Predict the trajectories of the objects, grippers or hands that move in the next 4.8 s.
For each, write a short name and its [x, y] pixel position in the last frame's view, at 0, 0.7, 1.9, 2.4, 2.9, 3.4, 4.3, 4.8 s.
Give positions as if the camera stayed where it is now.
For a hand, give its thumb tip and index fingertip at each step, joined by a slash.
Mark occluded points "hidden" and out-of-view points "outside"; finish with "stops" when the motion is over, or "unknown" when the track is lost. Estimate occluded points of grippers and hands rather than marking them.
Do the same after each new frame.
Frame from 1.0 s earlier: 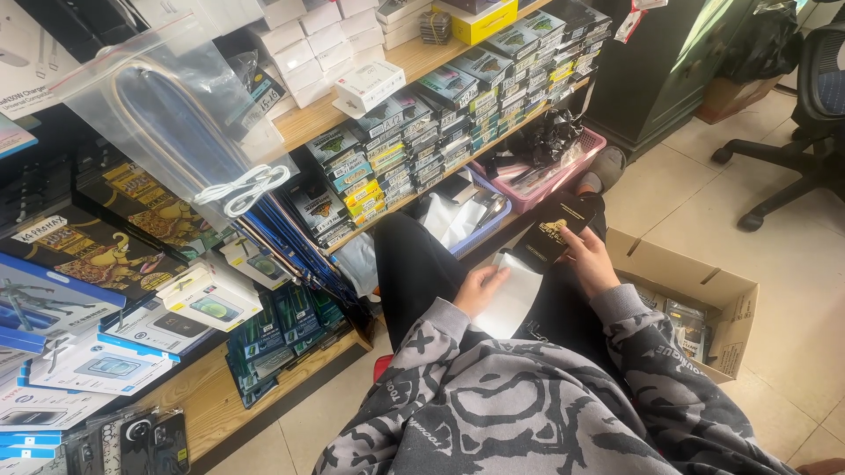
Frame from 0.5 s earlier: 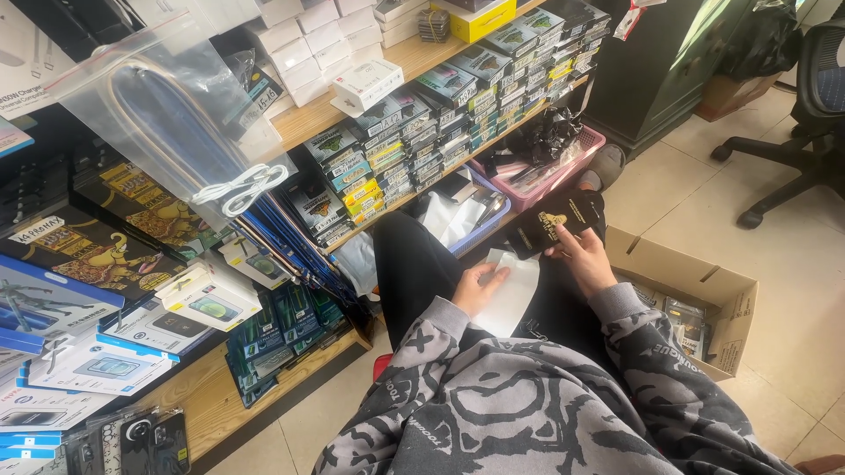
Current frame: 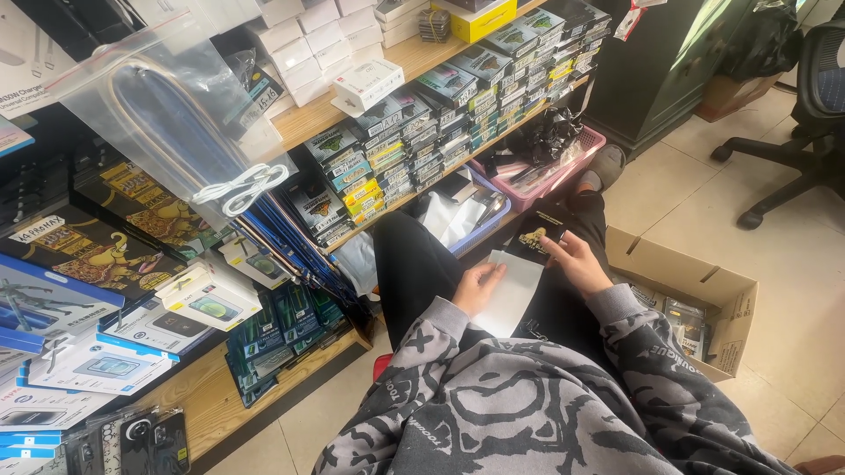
black screen protector with gold print: [541, 234] [539, 238] hidden [509, 252] stops
white paper sleeve: [507, 293] [506, 293] [541, 246] [656, 273] hidden hidden hidden hidden
left hand: [508, 267]/[510, 275] [509, 268]/[511, 279] [497, 258]/[504, 263] [495, 264]/[509, 270] [497, 268]/[514, 270] [498, 269]/[515, 270] [494, 276]/[506, 267] [502, 271]/[494, 248]
right hand: [543, 239]/[545, 243] [538, 246]/[554, 209] [572, 229]/[576, 217] [687, 291]/[701, 282] [638, 325]/[658, 311] [630, 323]/[628, 319] [624, 301]/[627, 302] [541, 225]/[532, 227]

